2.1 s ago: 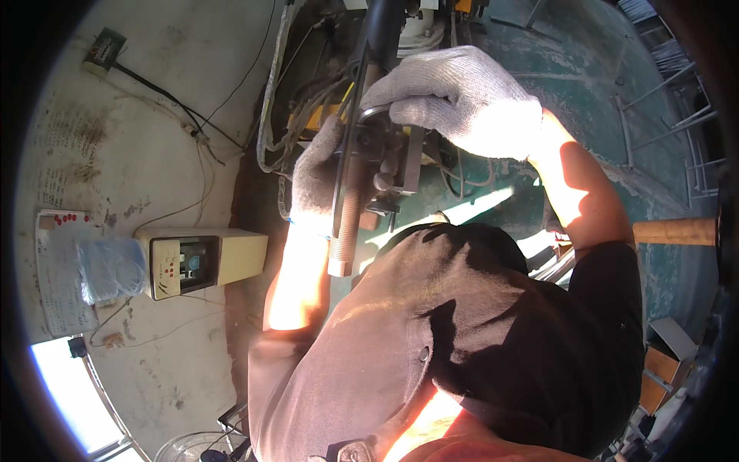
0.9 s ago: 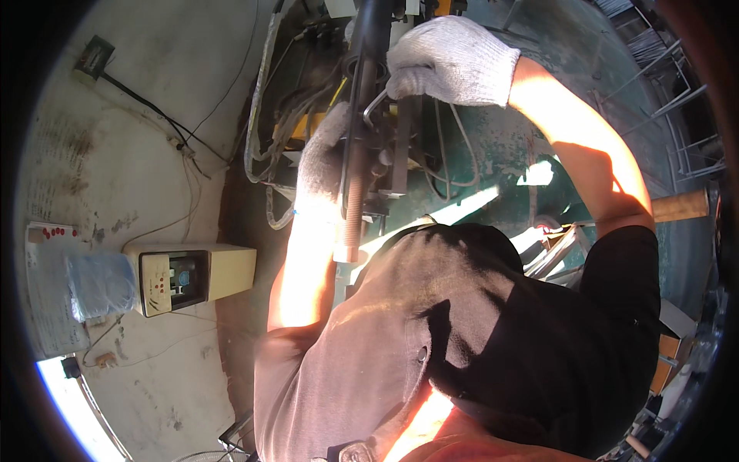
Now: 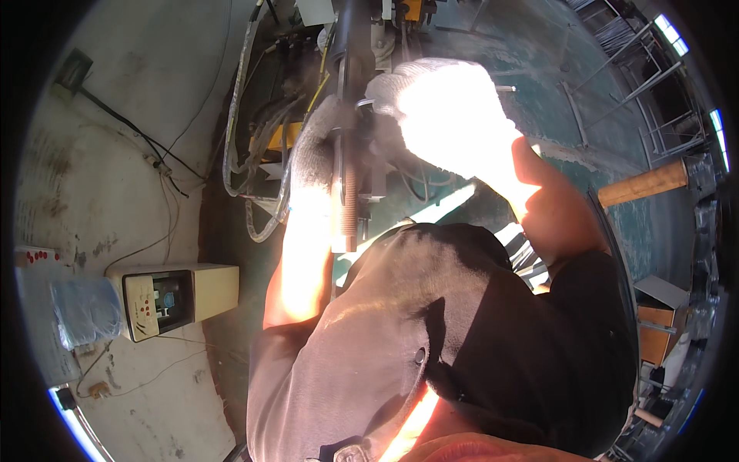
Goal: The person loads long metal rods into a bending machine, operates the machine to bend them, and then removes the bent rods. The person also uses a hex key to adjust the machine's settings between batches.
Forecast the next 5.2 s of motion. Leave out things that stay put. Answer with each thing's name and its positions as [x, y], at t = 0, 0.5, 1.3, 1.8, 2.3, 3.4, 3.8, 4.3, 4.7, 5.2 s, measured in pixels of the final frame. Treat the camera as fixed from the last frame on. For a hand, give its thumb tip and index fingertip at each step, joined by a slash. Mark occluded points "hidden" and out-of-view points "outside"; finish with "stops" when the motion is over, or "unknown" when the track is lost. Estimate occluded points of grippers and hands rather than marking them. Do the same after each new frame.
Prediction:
L-shaped metal hex key: [381, 99] [373, 92] [363, 96] [371, 88] [389, 86] [546, 96] [551, 120] [542, 73] [516, 11] outside
left hand: [366, 109]/[367, 110] [355, 109]/[367, 110] [341, 103]/[358, 102] [345, 106]/[361, 106] [349, 105]/[363, 104] [474, 150]/[474, 154] [509, 100]/[507, 102] [510, 36]/[508, 41] [505, 3]/[503, 7] outside
right hand: [394, 116]/[380, 99] [383, 90]/[378, 84] [373, 89]/[370, 81] [386, 82]/[381, 71] [409, 85]/[414, 84] [542, 93]/[537, 103] [553, 129]/[550, 129] [547, 77]/[544, 79] [519, 13]/[517, 14] outside

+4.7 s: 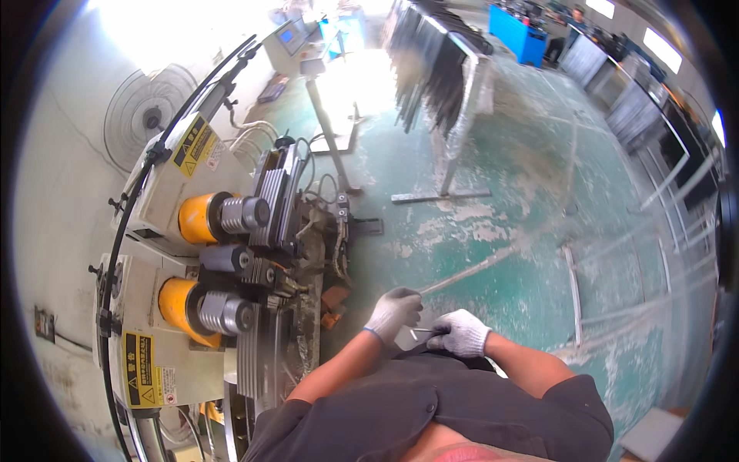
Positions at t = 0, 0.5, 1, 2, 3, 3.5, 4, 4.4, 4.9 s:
L-shaped metal hex key: [428, 330] [433, 159] [421, 111] [384, 55] [343, 27] [337, 23] [318, 24] [307, 32] [279, 42]
left hand: [416, 298]/[417, 297] [382, 150]/[383, 153] [363, 66]/[362, 68] [336, 46]/[332, 44] [338, 38]/[337, 40] [340, 31]/[341, 34] [331, 28]/[332, 31] [311, 31]/[311, 34] [285, 34]/[285, 37]
right hand: [430, 343]/[429, 336] [428, 167]/[430, 167] [419, 114]/[422, 119] [383, 56]/[385, 59] [345, 27]/[346, 29] [340, 21]/[339, 25] [319, 22]/[319, 25] [308, 30]/[308, 33] [280, 40]/[280, 42]

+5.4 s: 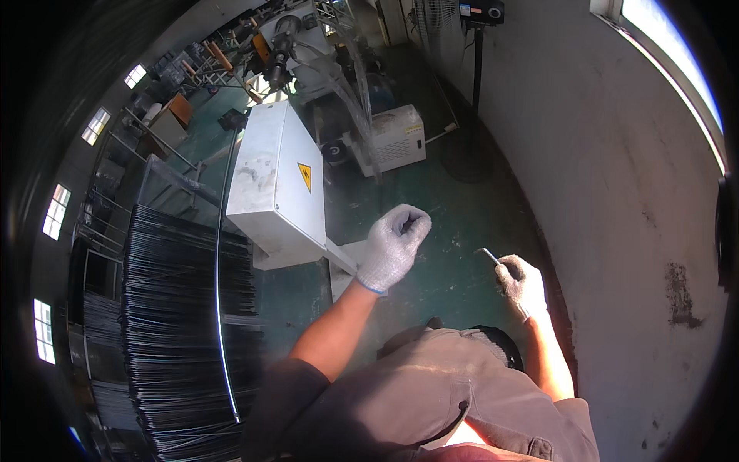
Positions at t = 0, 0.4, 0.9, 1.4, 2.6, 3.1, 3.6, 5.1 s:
L-shaped metal hex key: [493, 258] [452, 153] [352, 67] [294, 51] [283, 60] [290, 55] [287, 62] [282, 55]
left hand: [426, 225]/[427, 223] [347, 88]/[345, 89] [251, 52]/[252, 62] [267, 60]/[271, 71] [267, 63]/[275, 72] [269, 61]/[276, 70] [262, 62]/[277, 71] [274, 70]/[280, 75]
right hand: [500, 269]/[499, 266] [462, 157]/[461, 159] [363, 69]/[361, 70] [299, 51]/[296, 50] [288, 59]/[280, 58] [287, 48]/[296, 47] [282, 54]/[284, 51] [288, 55]/[281, 54]

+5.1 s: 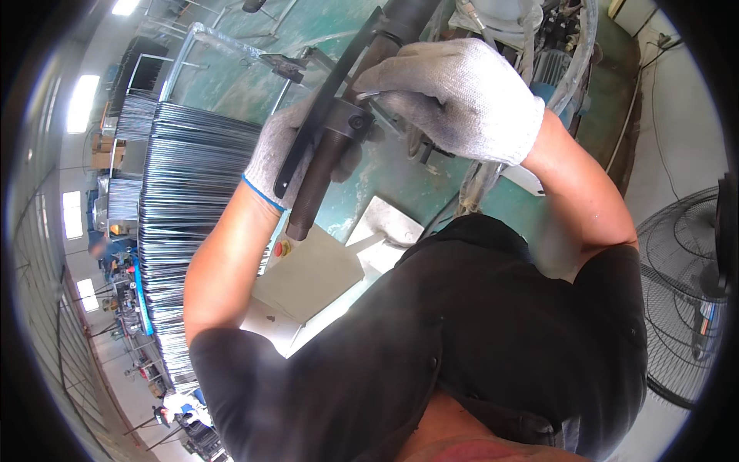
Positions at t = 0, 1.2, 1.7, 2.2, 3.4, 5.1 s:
L-shaped metal hex key: [372, 94] [363, 107] [370, 125] [411, 70] [397, 136] [433, 92]
dark metal stop collar with set screw: [348, 120] [358, 104] [352, 110] [342, 118] [326, 131] [334, 116]
left hand: [343, 104]/[365, 100] [339, 77]/[367, 94] [346, 101]/[361, 97] [335, 103]/[356, 103] [304, 97]/[349, 110] [305, 87]/[342, 101]
right hand: [393, 100]/[369, 86] [382, 119]/[359, 102] [379, 113]/[364, 104] [420, 74]/[425, 66] [405, 145]/[408, 138] [411, 131]/[387, 126]

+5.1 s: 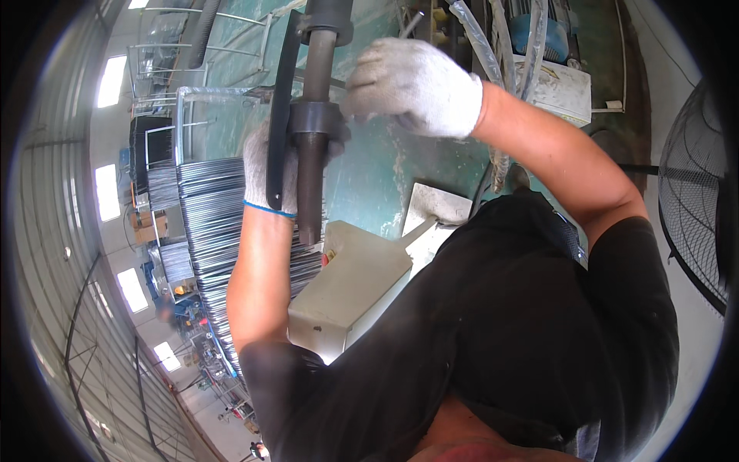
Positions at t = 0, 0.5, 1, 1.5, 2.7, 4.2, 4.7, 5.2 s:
L-shaped metal hex key: [387, 58] [380, 92] [377, 104] [380, 106] [361, 108] [378, 101] [426, 46] [398, 321]
dark metal stop collar with set screw: [315, 119] [316, 110] [315, 111] [318, 83] [322, 97] [321, 93] [343, 95] [343, 95]
left hand: [277, 105]/[317, 103] [277, 96]/[317, 98] [280, 101]/[312, 100] [293, 83]/[318, 83] [281, 88]/[313, 87] [289, 91]/[315, 89] [277, 225]/[279, 221] [314, 431]/[314, 426]
right hand: [386, 103]/[356, 108] [384, 107]/[356, 105] [388, 99]/[382, 89] [389, 124]/[394, 131] [381, 110]/[356, 102] [387, 111]/[396, 111] [448, 63]/[435, 73] [391, 333]/[396, 303]

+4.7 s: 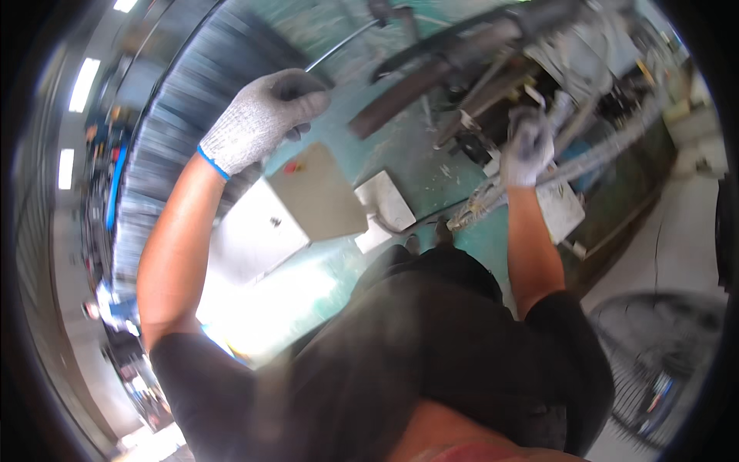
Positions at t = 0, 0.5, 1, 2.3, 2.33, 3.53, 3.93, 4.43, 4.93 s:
L-shaped metal hex key: [536, 99] [349, 270] [213, 331] [163, 229] [163, 228] [198, 145] [224, 119] [275, 61] [327, 1]
left hand: [326, 99]/[321, 99] [173, 335]/[174, 328] [239, 359]/[239, 354] [163, 243]/[166, 244] [163, 240]/[166, 243] [192, 157]/[194, 159] [215, 130]/[215, 134] [264, 74]/[263, 79] [318, 14]/[320, 18]
right hand: [538, 122]/[522, 118] [343, 277]/[352, 252] [219, 341]/[220, 339] [189, 224]/[195, 226] [189, 225]/[194, 227] [187, 225]/[184, 225] [243, 171]/[254, 169] [281, 136]/[292, 143] [303, 38]/[315, 29]

